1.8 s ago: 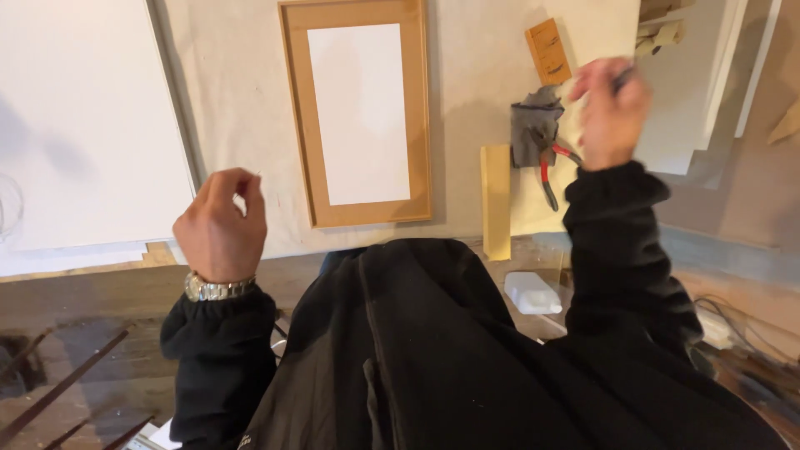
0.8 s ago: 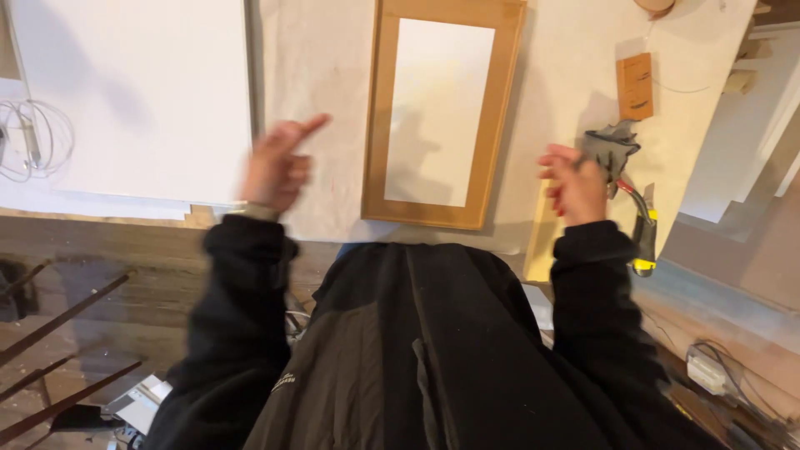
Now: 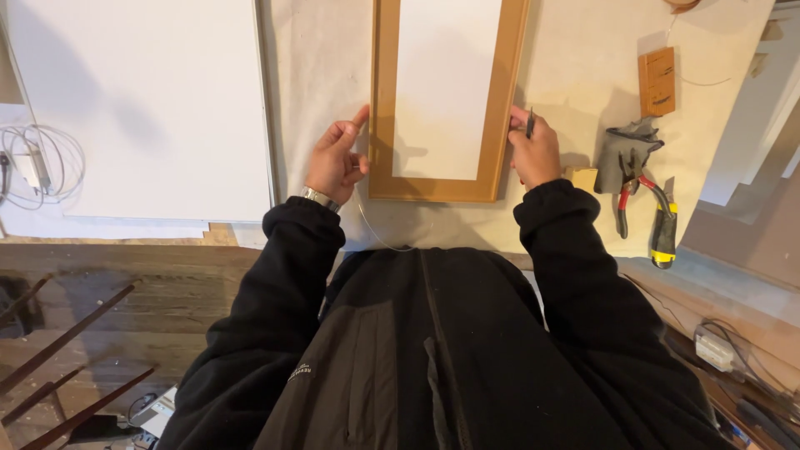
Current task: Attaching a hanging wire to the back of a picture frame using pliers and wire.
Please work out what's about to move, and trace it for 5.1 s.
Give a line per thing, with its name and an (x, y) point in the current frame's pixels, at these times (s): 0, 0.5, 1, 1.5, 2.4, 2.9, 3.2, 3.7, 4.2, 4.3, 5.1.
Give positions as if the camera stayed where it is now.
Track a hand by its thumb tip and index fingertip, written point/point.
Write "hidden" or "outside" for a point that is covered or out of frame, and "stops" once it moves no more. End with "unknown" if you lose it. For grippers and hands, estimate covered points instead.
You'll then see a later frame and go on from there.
small round-nose pliers: (530, 127) (540, 147) (522, 173) (541, 182) (404, 269) (429, 252) (468, 241) (481, 266) (475, 283) (473, 285) (477, 308)
thin hanging wire: (374, 235) (411, 221) (470, 198) (463, 226) (363, 264) (403, 246) (450, 233) (442, 194) (451, 219) (447, 215) (441, 227)
left hand: (349, 124)/(352, 135) (407, 138)/(400, 141) (467, 206)/(459, 210) (457, 231)/(447, 244) (381, 257)/(358, 263) (407, 248)/(386, 251) (437, 269)/(444, 250) (456, 289)/(450, 277) (449, 299)/(435, 285) (444, 302)/(436, 287) (453, 315)/(451, 304)
right hand: (517, 134)/(509, 110) (518, 142)/(507, 146) (483, 184)/(481, 188) (533, 186)/(515, 201) (398, 270)/(397, 257) (420, 258)/(427, 244) (454, 250)/(470, 242) (460, 277)/(475, 267) (456, 302)/(468, 296) (456, 302)/(467, 304) (486, 324)/(489, 348)

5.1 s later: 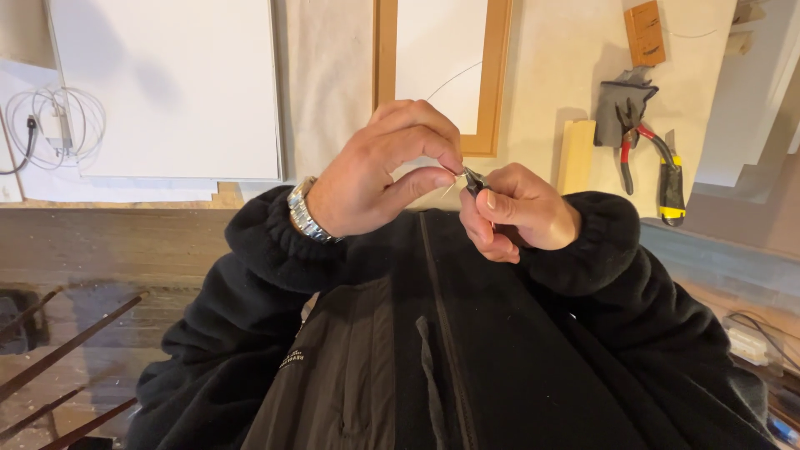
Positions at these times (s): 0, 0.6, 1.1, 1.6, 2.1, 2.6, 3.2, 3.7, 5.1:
small round-nose pliers: (478, 188) (479, 187) (479, 212) (484, 214) (493, 207) (495, 203) (499, 185) (492, 188) (489, 191)
thin hanging wire: (438, 90) (406, 37) (410, 94) (419, 106) (428, 120) (486, 164) (471, 184) hidden hidden
left hand: (453, 184)/(451, 171) (455, 182)/(452, 172) (459, 205)/(456, 198) (476, 213)/(465, 199) (483, 195)/(472, 176) (471, 193)/(486, 163) (464, 181)/(465, 172) (457, 191)/(466, 160) (454, 193)/(459, 163)
right hand: (487, 193)/(493, 240) (459, 193)/(465, 213) (463, 221)/(462, 233) (468, 222)/(458, 231) (476, 220)/(459, 233) (487, 216)/(475, 245) (473, 199)/(497, 194) (479, 194)/(487, 223) (478, 195)/(486, 226)

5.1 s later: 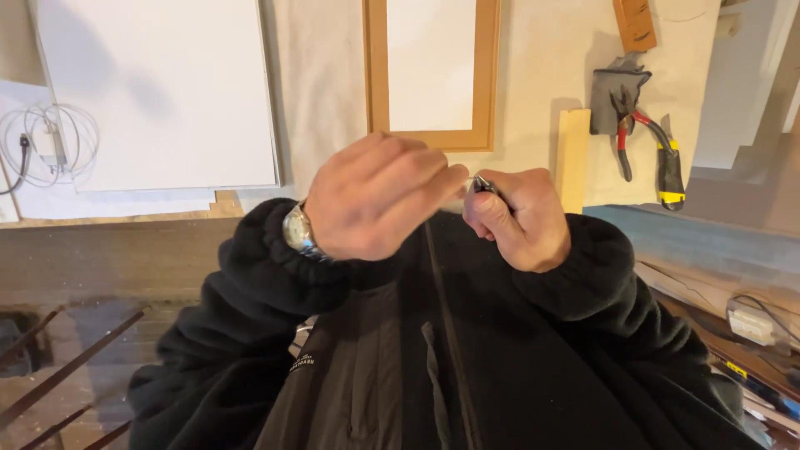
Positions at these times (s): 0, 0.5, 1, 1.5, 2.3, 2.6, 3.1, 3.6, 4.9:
small round-nose pliers: (485, 188) (484, 184) (484, 185) (478, 187) (486, 189) (481, 187) (477, 202) (489, 195) (484, 199)
left hand: (450, 191)/(453, 161) (468, 181)/(453, 167) (460, 174)/(450, 162) (441, 186)/(444, 160) (448, 173)/(450, 155) (436, 183)/(454, 156) (449, 195)/(447, 206) (450, 187)/(461, 165) (462, 187)/(454, 181)
right hand: (474, 192)/(483, 222) (473, 191)/(474, 220) (473, 191)/(478, 217) (462, 196)/(472, 222) (478, 203)/(463, 219) (477, 203)/(468, 223) (459, 210)/(476, 219) (476, 208)/(466, 219) (475, 203)/(478, 215)

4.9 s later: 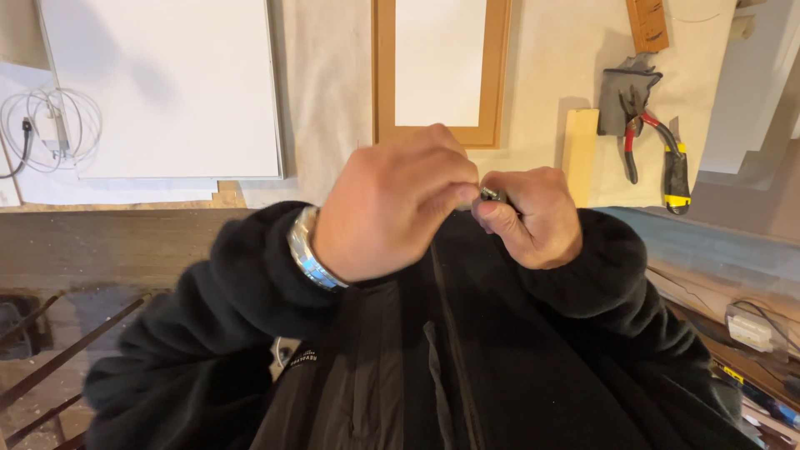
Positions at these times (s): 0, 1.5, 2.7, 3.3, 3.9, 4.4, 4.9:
small round-nose pliers: (492, 196) (560, 109) (403, 117) (463, 116) (514, 145) (461, 141) (448, 140)
red and black combination pliers: (636, 120) (636, 120) (636, 120) (629, 130) (596, 169) (543, 175) (521, 174)
thin hanging wire: hidden (526, 20) (527, 46) (541, 40) (591, 94) (513, 128) (509, 101)
left hand: (471, 183)/(463, 177) (523, 188)/(524, 98) (427, 108)/(430, 129) (510, 122)/(455, 143) (516, 177)/(443, 119) (462, 171)/(388, 117) (450, 168)/(374, 116)
right hand: (483, 200)/(485, 212) (591, 112)/(531, 133) (510, 174)/(495, 144) (610, 153)/(635, 125) (578, 180)/(560, 191) (523, 194)/(510, 175) (512, 197)/(531, 201)

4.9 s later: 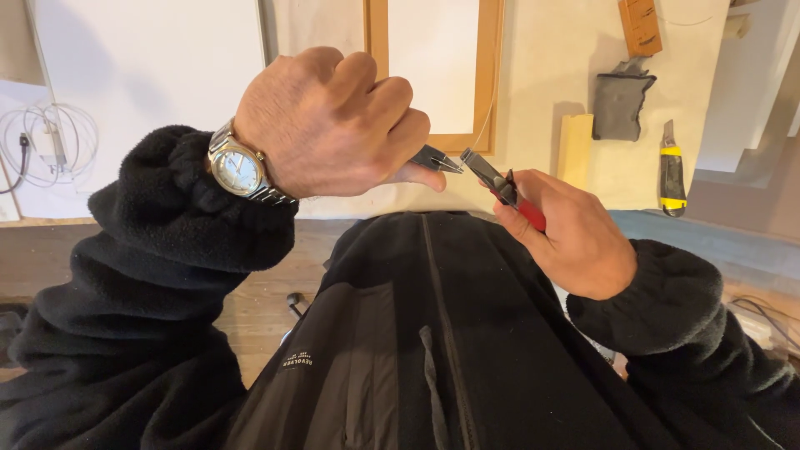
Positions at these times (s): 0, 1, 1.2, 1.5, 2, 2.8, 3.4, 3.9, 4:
small round-nose pliers: (428, 157) (469, 211) (473, 225) (432, 210) (430, 180) (428, 182) (448, 206) (437, 197) (437, 198)
red and black combination pliers: (502, 189) (495, 168) (487, 161) (484, 174) (497, 192) (498, 197) (485, 194) (494, 184) (492, 184)
thin hanging wire: (489, 115) (556, 197) (566, 205) (502, 185) (478, 175) (504, 124) (537, 136) (537, 114) (533, 132)
left hand: (431, 185)/(352, 137) (485, 264)/(447, 210) (486, 273)/(455, 224) (449, 260)/(374, 203) (442, 218)/(354, 166) (442, 222)/(354, 168) (463, 262)/(406, 186) (455, 252)/(400, 186) (451, 248)/(408, 190)
right hand: (497, 209)/(516, 211) (453, 152)/(462, 125) (436, 87)/(457, 85) (463, 182)/(458, 150) (476, 200)/(466, 179) (472, 207)/(473, 197) (450, 198)/(452, 185) (467, 202)/(453, 169) (466, 199)/(452, 166)

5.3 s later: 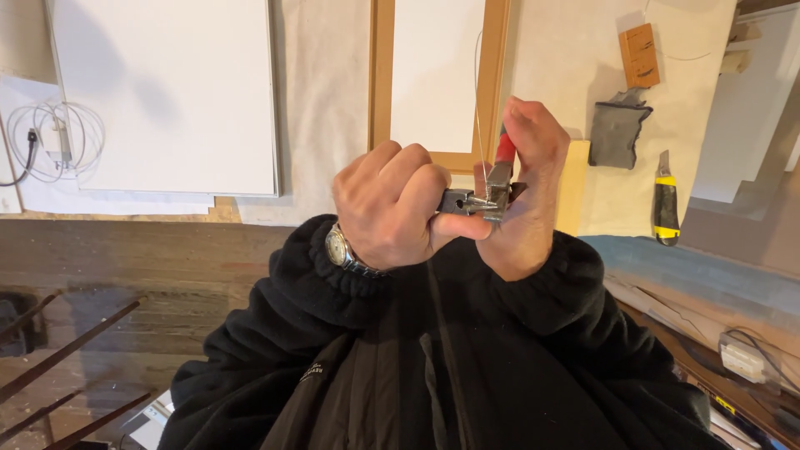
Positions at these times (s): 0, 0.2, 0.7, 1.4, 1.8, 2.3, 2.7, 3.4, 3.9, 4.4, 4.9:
small round-nose pliers: (456, 202) (457, 200) (465, 202) (421, 204) (432, 200) (439, 197) (439, 201) (439, 180) (439, 182) (440, 185) (432, 170)
red and black combination pliers: (502, 175) (504, 173) (509, 177) (493, 216) (494, 215) (498, 209) (491, 212) (484, 180) (483, 180) (482, 185) (486, 179)
thin hanging wire: (479, 125) (480, 117) (491, 111) (509, 154) (513, 171) (514, 164) (512, 160) (529, 153) (529, 154) (527, 155) (520, 136)
left hand: (494, 232)/(418, 200) (495, 233)/(412, 205) (503, 226)/(418, 210) (423, 258)/(400, 195) (437, 254)/(406, 193) (442, 247)/(410, 190) (437, 249)/(418, 195) (418, 189)/(441, 216) (420, 190)/(439, 214) (418, 195)/(441, 217) (411, 179)/(435, 204)
right hand: (474, 164)/(507, 125) (481, 164)/(498, 130) (491, 162)/(500, 134) (473, 230)/(460, 204) (470, 229)/(468, 216) (468, 221)/(469, 210) (458, 219)/(455, 200) (468, 182)/(463, 142) (465, 184)/(461, 149) (460, 185)/(465, 160) (472, 190)/(472, 145)

